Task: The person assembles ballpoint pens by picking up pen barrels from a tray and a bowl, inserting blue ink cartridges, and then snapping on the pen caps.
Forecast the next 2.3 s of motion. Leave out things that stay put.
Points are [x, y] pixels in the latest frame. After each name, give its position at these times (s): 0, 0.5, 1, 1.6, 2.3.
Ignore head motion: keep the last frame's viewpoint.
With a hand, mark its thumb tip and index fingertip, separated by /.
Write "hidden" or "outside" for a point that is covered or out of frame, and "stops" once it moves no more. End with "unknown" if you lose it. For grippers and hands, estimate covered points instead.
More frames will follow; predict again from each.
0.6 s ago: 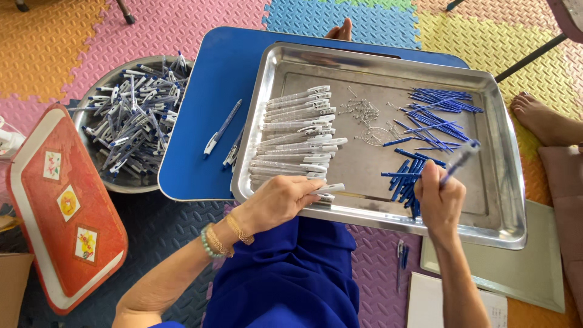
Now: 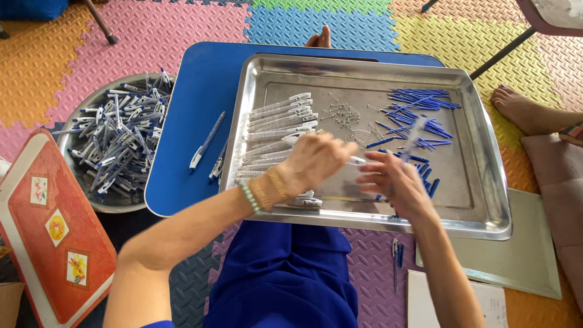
blue and white ballpoint pen: [410, 146] [425, 125] [421, 126] [406, 144] [425, 168]
white pen barrel: [324, 150] [324, 91] [280, 120] hidden hidden
blue and white ballpoint pen: [208, 140] [208, 140] [208, 140] [211, 134] [213, 119]
left hand: [341, 154]/[346, 154] [340, 97]/[340, 102] [292, 134]/[294, 129] [222, 143]/[220, 128] [228, 123]/[222, 108]
right hand: [389, 155]/[366, 157] [397, 137]/[390, 137] [416, 131]/[415, 129] [410, 149]/[405, 137] [411, 168]/[416, 173]

